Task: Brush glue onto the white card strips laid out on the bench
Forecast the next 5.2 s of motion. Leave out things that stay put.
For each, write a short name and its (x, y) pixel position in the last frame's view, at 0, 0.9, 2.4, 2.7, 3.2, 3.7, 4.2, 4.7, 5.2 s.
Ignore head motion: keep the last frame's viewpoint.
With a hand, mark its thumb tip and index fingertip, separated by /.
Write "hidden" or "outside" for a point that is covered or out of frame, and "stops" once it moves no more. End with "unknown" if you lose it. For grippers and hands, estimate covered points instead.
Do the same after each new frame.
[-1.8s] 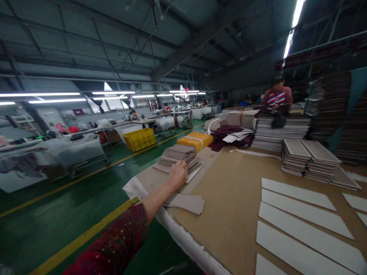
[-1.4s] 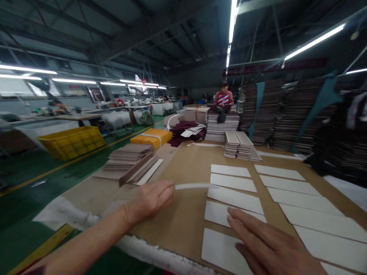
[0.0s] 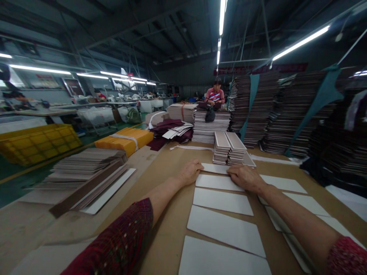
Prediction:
white card strip: (216, 169) (218, 171) (220, 175) stops
white card strip: (224, 260) (224, 260) (224, 260) (224, 260) (227, 266) outside outside stops
left hand: (198, 170)/(204, 170) (206, 173)/(204, 167) (202, 167)/(200, 161) (202, 177)/(196, 168) outside/(193, 245) outside/(191, 242) (206, 217)/(197, 194) (209, 223)/(198, 196) (204, 198)/(201, 186)
right hand: (229, 173)/(230, 173) (233, 181)/(235, 178) (302, 262)/(279, 240) unknown

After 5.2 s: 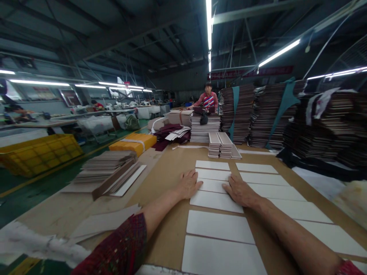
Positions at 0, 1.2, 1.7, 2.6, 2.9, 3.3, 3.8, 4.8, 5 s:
left hand: (201, 181)/(199, 175) (224, 274)/(233, 247) unknown
right hand: (222, 185)/(225, 181) (364, 261)/(339, 235) outside outside outside outside outside outside outside

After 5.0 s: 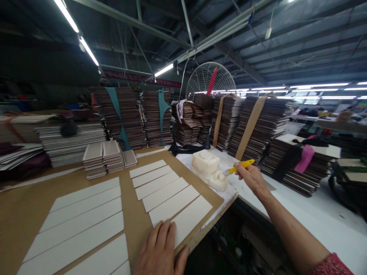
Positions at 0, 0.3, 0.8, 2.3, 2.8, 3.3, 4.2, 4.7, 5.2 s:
yellow-handled glue brush: (238, 167) (235, 169) (225, 176) hidden (184, 152) (152, 162) (150, 164) (161, 159) (170, 155)
left hand: (181, 246)/(175, 225) (181, 245)/(175, 225) (181, 246)/(176, 225) (151, 213)/(148, 209) (131, 190)/(135, 186) (136, 191)/(135, 185) stops
right hand: (233, 163)/(236, 174) (228, 168)/(232, 177) (218, 178)/(221, 178) unknown

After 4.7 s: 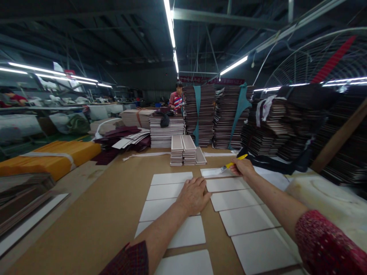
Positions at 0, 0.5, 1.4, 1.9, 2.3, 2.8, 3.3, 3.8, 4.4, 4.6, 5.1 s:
yellow-handled glue brush: (232, 164) (245, 163) (229, 175) (231, 175) (241, 174) (259, 172) (244, 186) (236, 189) (248, 187) (260, 185) (272, 184)
left hand: (211, 193)/(208, 185) (210, 193)/(208, 184) (202, 195)/(209, 196) (203, 196)/(210, 196) (203, 195)/(209, 197) (202, 195)/(209, 196) (206, 198)/(210, 200) (210, 223)/(218, 218) stops
right hand: (231, 158)/(230, 161) (244, 156)/(244, 160) (228, 168)/(228, 174) (228, 168)/(228, 174) unknown

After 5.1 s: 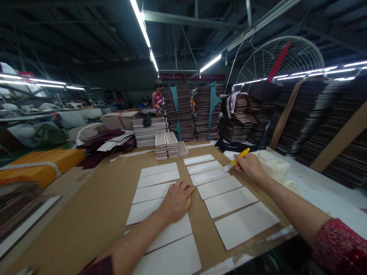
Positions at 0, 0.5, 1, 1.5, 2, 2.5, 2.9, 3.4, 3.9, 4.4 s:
yellow-handled glue brush: (236, 161) (228, 176) (222, 179) (242, 172) (249, 169) (240, 189) (232, 195) (248, 187) (264, 182) (273, 187)
left hand: (189, 196)/(196, 190) (203, 212)/(207, 205) (202, 212)/(207, 205) (202, 212)/(206, 206) (202, 211)/(206, 204) (213, 236)/(215, 224) (213, 238)/(215, 225) (213, 237)/(216, 224) (212, 236)/(216, 224) (212, 232)/(216, 222)
right hand: (233, 155)/(235, 160) (227, 169)/(227, 175) (218, 172)/(219, 179) (238, 167)/(243, 175) (248, 163)/(251, 171) (240, 183)/(239, 185) (230, 188)/(231, 192) (244, 181)/(245, 186) (260, 176)/(266, 184) (274, 183)/(273, 186)

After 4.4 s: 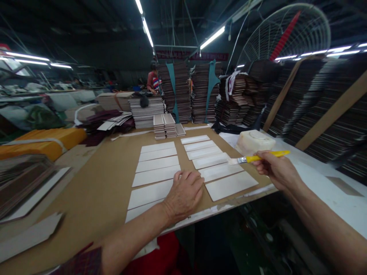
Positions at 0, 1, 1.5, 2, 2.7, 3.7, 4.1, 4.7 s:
yellow-handled glue brush: (255, 158) (241, 179) (265, 174) (274, 168) (178, 140) (155, 143) (164, 139) (180, 137)
left hand: (201, 190)/(205, 184) (213, 218)/(217, 206) (210, 217)/(216, 209) (214, 221)/(217, 206) (136, 161)/(144, 157) stops
right hand: (256, 154)/(255, 157) (238, 173)/(240, 177) (263, 168)/(264, 172) (270, 163)/(270, 164) (179, 137)/(177, 138) (152, 139)/(154, 142) (159, 137)/(162, 140) (175, 134)/(177, 138)

